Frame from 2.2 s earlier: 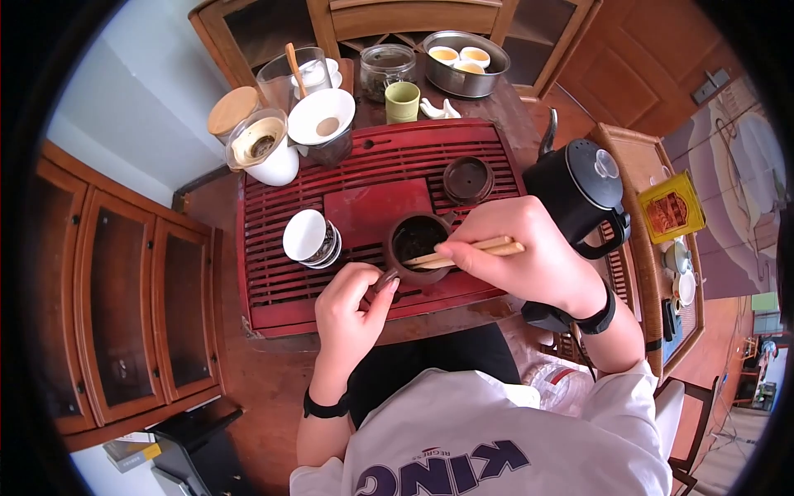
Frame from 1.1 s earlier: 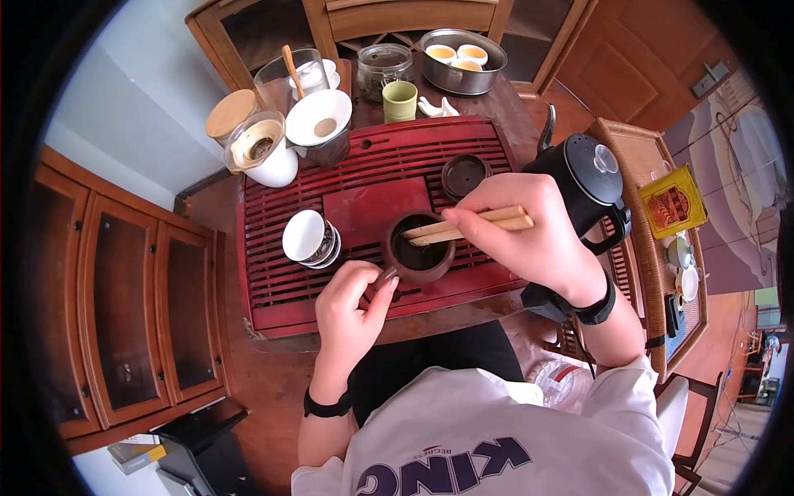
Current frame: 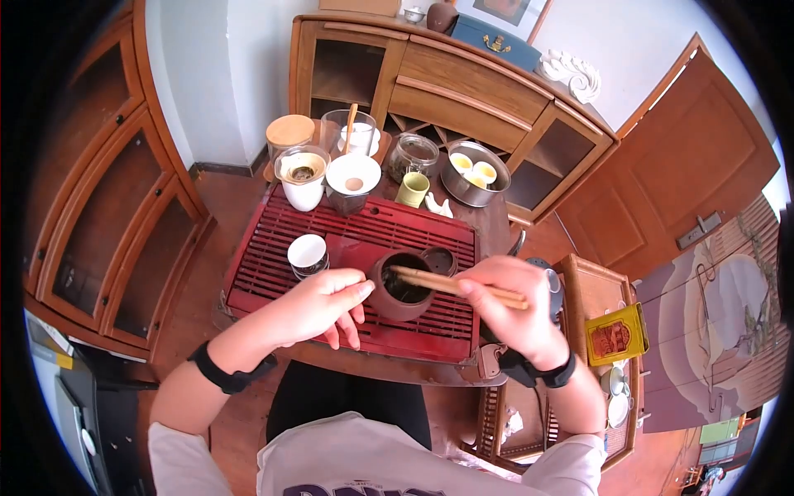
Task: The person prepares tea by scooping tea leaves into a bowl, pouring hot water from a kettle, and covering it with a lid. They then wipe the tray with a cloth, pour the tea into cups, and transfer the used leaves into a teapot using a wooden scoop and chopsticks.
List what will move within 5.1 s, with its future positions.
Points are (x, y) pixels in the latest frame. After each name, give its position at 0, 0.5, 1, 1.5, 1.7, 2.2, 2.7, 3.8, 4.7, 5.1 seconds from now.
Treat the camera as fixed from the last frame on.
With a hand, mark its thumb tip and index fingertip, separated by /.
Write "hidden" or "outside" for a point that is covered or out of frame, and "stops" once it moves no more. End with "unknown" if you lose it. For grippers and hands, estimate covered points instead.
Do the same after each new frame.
brown clay teapot: (402, 285) (420, 128) (431, 111) (425, 110) (425, 116) (429, 114) (436, 110) (435, 105) (435, 94) (439, 92)
bamboo tea tongs: (458, 286) (490, 141) (463, 116) (453, 113) (450, 116) (450, 124) (457, 121) (456, 121) (462, 107) (457, 105)
left hand: (369, 283)/(361, 306) (399, 114)/(389, 129) (419, 96)/(406, 105) (413, 105)/(396, 106) (413, 114)/(397, 113) (412, 113)/(404, 109) (418, 110)/(411, 106) (417, 104)/(410, 99) (416, 88)/(411, 95) (421, 82)/(413, 93)
right hand: (460, 286)/(463, 280) (489, 141)/(490, 136) (458, 118)/(460, 112) (445, 114)/(446, 111) (442, 117)/(442, 116) (442, 125)/(445, 120) (450, 119)/(451, 118) (449, 118)/(450, 116) (453, 106)/(453, 101) (449, 105)/(449, 98)

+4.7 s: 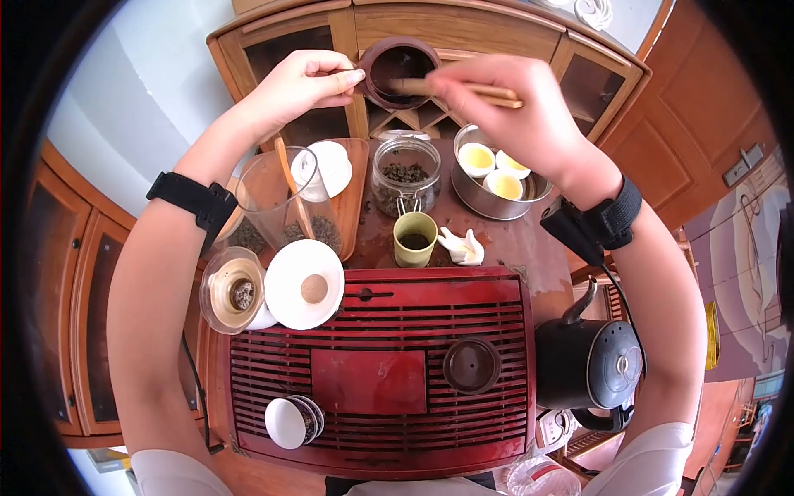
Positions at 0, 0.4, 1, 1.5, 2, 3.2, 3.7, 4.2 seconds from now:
brown clay teapot: (399, 73) (402, 70) (408, 82) (408, 83) (398, 74) (402, 72) (402, 74) (331, 32)
bamboo tea tongs: (454, 91) (443, 94) (457, 93) (465, 97) (464, 78) (448, 108) (453, 110) (531, 50)
left hand: (362, 75)/(359, 87) (361, 65)/(357, 87) (371, 85)/(358, 84) (375, 90)/(367, 82) (369, 81)/(361, 74) (367, 84)/(369, 72) (376, 83)/(370, 76) (285, 42)/(293, 62)
right hand: (436, 95)/(433, 82) (424, 101)/(420, 82) (449, 99)/(447, 85) (461, 101)/(451, 86) (454, 78)/(446, 71) (437, 109)/(429, 101) (448, 117)/(437, 110) (571, 76)/(557, 58)

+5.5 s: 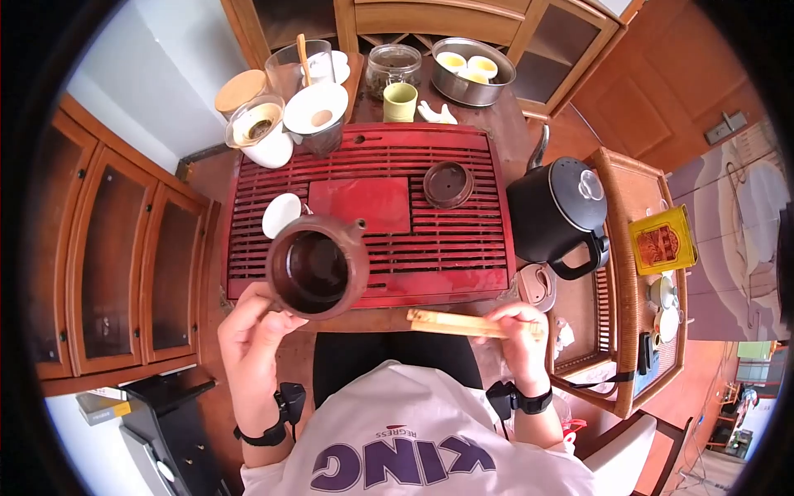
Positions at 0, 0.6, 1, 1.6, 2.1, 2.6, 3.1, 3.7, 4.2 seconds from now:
brown clay teapot: (318, 267) (330, 285) (332, 285) (335, 290) (334, 292) (335, 291) (326, 293) (333, 294) (344, 292)
bamboo tea tongs: (471, 325) (422, 323) (434, 324) (413, 329) (402, 324) (396, 320) (389, 319) (388, 317) (437, 309)
left hand: (273, 313)/(290, 305) (297, 325)/(307, 322) (298, 324)/(308, 323) (301, 329)/(311, 328) (298, 330)/(310, 331) (299, 330)/(311, 331) (294, 330)/(304, 331) (299, 331)/(310, 335) (309, 328)/(319, 331)
right hand: (504, 319)/(488, 320) (430, 329)/(438, 322) (441, 334)/(448, 326) (415, 340)/(417, 327) (412, 340)/(415, 328) (418, 335)/(409, 319) (417, 340)/(406, 322) (418, 338)/(406, 322) (497, 325)/(497, 318)

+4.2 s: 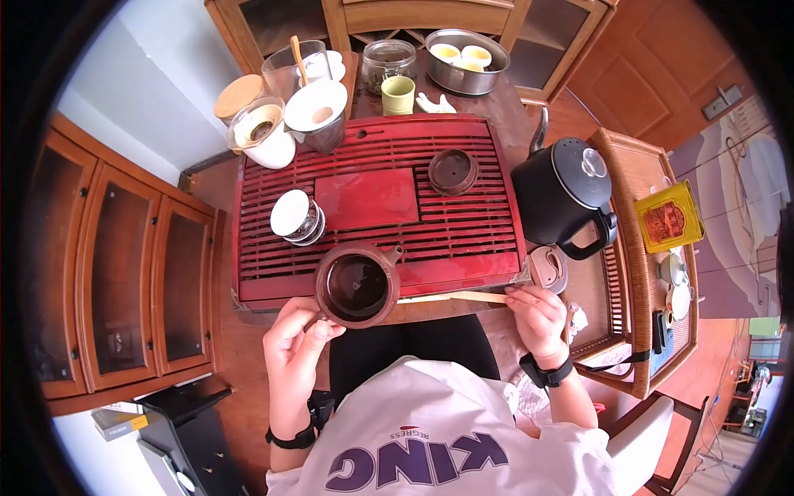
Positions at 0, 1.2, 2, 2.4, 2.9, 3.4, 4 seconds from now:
brown clay teapot: (357, 284) (358, 285) (360, 283) (394, 240) (399, 219) (405, 231) (397, 234)
bamboo tea tongs: (450, 296) (381, 304) stops
brown clay teapot lid: (453, 171) (453, 171) (453, 171) (453, 171) (452, 174) (475, 150) (405, 224)
left hand: (324, 322)/(334, 324) (325, 322)/(335, 324) (329, 318)/(337, 321) (365, 271)/(369, 269) (372, 243)/(376, 250) (378, 251)/(380, 254) (378, 250)/(379, 255)
right hand: (512, 309)/(511, 302) (487, 316)/(483, 303) (405, 344)/(390, 325) (463, 215)/(496, 146) (448, 200)/(462, 147) (463, 183)/(476, 132) (413, 255)/(397, 185)

